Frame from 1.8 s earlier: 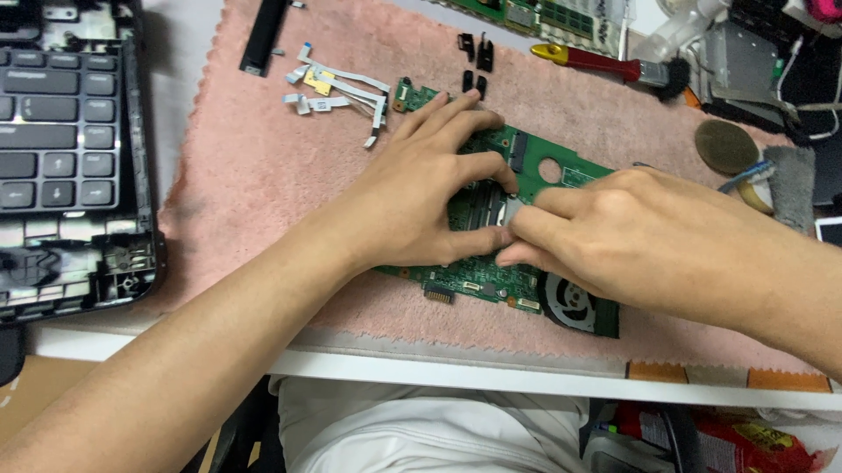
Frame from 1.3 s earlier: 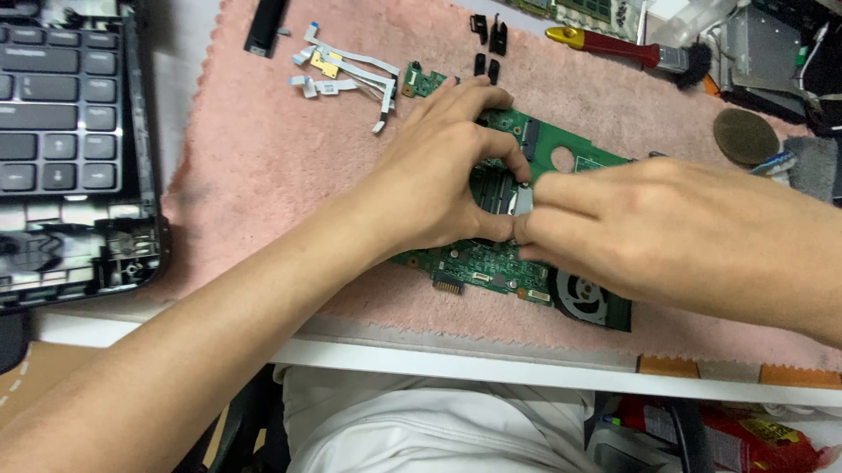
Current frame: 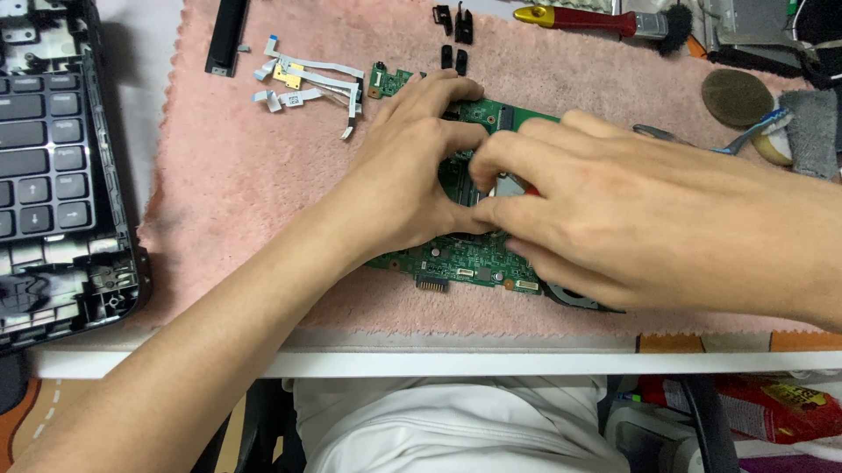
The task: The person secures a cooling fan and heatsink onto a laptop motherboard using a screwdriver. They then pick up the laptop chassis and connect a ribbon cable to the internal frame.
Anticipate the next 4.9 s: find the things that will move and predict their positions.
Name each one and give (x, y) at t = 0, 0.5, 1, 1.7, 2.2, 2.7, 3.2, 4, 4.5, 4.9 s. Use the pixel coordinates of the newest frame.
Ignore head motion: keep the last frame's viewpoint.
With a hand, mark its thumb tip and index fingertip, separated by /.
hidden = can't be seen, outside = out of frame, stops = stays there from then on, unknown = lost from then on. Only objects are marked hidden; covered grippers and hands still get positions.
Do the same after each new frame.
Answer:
small red-handled screwdriver: (530, 192) hidden hidden hidden hidden (731, 130) (721, 139) (741, 143) (747, 111) (747, 111)
left hand: (503, 229)/(485, 171) (502, 236)/(491, 174) (485, 225)/(486, 180) (503, 233)/(504, 168) (507, 228)/(503, 172) (509, 242)/(524, 161) (525, 224)/(531, 152) (532, 211)/(536, 138) (520, 226)/(527, 152) (510, 231)/(517, 153)
right hand: (518, 243)/(505, 220) (541, 247)/(526, 230) (520, 250)/(509, 227) (570, 209)/(549, 225) (496, 233)/(559, 214) (678, 159)/(679, 129) (661, 164)/(668, 139) (672, 164)/(679, 139) (620, 212)/(595, 201) (623, 212)/(597, 211)

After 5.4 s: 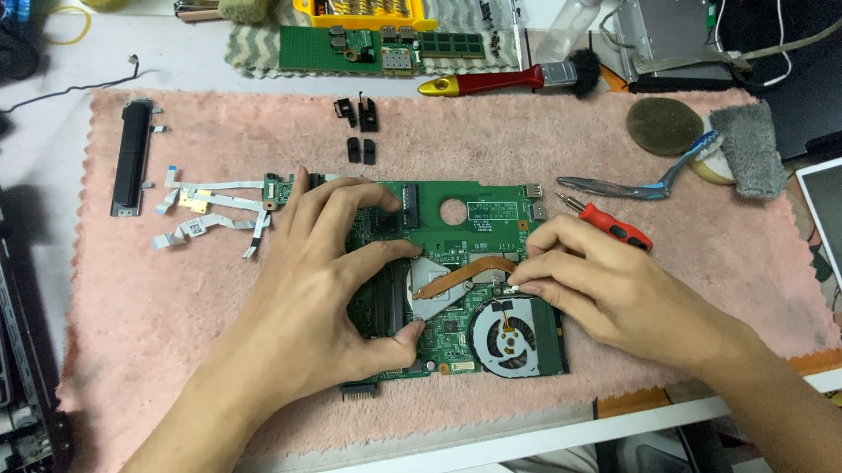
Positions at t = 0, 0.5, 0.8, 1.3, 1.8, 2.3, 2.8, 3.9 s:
left hand: (422, 332)/(416, 255) (426, 332)/(417, 256) (419, 337)/(411, 259) (417, 336)/(408, 258) (419, 334)/(413, 259) (480, 377)/(473, 320) (500, 378)/(490, 306) (546, 392)/(523, 296)
right hand: (532, 288)/(514, 279) (498, 295)/(518, 312) (511, 298)/(518, 308) (515, 292)/(505, 288) (514, 301)/(502, 294) (509, 298)/(515, 305) (511, 297)/(497, 289) (521, 294)/(513, 297)

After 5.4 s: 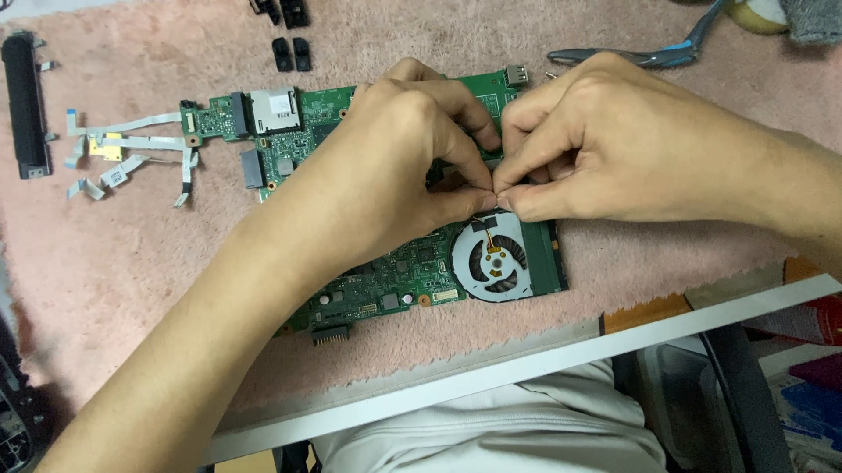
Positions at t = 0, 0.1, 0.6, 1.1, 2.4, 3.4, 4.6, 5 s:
small red-handled screwdriver: hidden hidden hidden hidden (605, 46) (612, 77) (449, 175) (447, 177)
left hand: (494, 204)/(491, 199) (488, 199)/(487, 195) (495, 201)/(491, 200) (500, 203)/(487, 198) (426, 179)/(428, 173) (465, 302)/(455, 157) (460, 298)/(447, 156) (458, 298)/(447, 156)
right hand: (506, 200)/(495, 207) (505, 200)/(497, 206) (508, 197)/(502, 206) (510, 199)/(499, 198) (605, 118)/(582, 100) (684, 114)/(673, 59) (623, 225)/(527, 183) (622, 215)/(524, 199)

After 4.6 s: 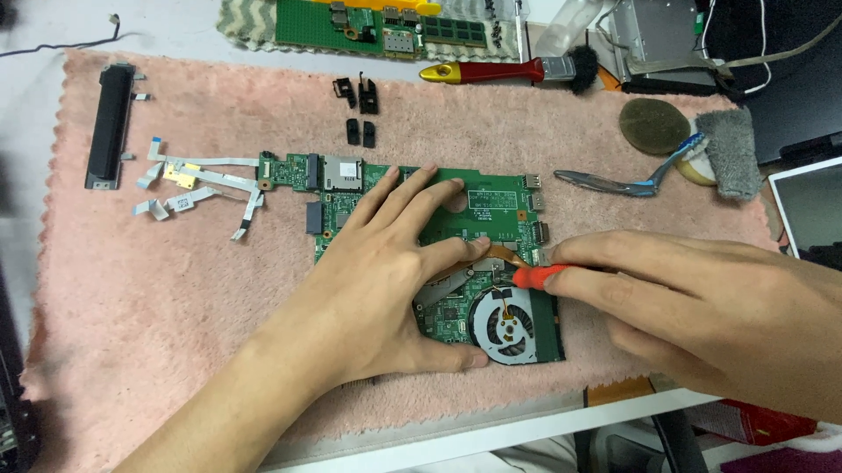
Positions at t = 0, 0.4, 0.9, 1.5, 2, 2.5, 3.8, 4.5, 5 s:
small red-handled screwdriver: (542, 276) (545, 278) (542, 262) (535, 266) (538, 253) (536, 276) (520, 280) (610, 212) (587, 213)
left hand: (484, 369)/(484, 247) (481, 369)/(484, 246) (481, 367)/(486, 246) (549, 302)/(563, 200) (556, 310)/(564, 136) (558, 308)/(575, 144) (523, 289)/(560, 141) (292, 307)/(286, 299) (309, 298)/(317, 271)
right hand: (623, 323)/(553, 280) (624, 316)/(550, 292) (543, 293)/(616, 257) (523, 319)/(630, 262) (536, 287)/(618, 273) (591, 286)/(557, 257) (587, 314)/(556, 270) (615, 236)/(634, 221) (550, 278)/(547, 229)

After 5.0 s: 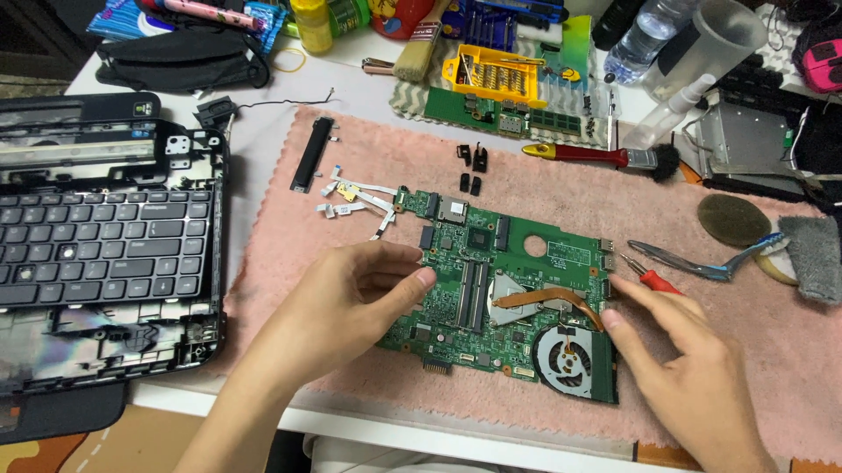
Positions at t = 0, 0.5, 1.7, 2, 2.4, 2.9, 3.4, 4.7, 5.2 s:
green laptop motherboard with fan and heatsink: (497, 292) (502, 290) (569, 260) (579, 259) (562, 261) (515, 287) (530, 286) outside outside
left hand: (429, 279)/(430, 269) (434, 279)/(431, 247) (456, 280)/(455, 277) (501, 295)/(511, 278) (468, 268)/(489, 268) (431, 240)/(423, 232) (505, 309)/(460, 267) unknown
right hand: (614, 321)/(616, 280) (635, 324)/(647, 273) (714, 297)/(682, 264) (708, 327)/(677, 290) (655, 357)/(630, 309) (616, 376)/(614, 322) (637, 358)/(600, 309) outside outside

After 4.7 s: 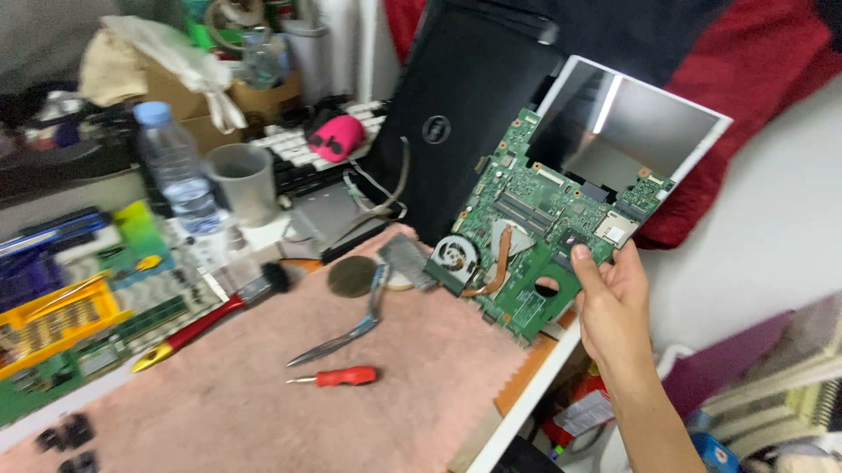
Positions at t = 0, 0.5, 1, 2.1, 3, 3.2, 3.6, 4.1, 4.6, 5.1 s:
green laptop motherboard with fan and heatsink: (539, 234) (555, 231) (557, 241) hidden hidden hidden hidden hidden hidden hidden
right hand: (579, 247)/(591, 251) (588, 242)/(602, 258) (590, 256)/(618, 304) outside outside outside outside outside outside (44, 327)/(20, 390)

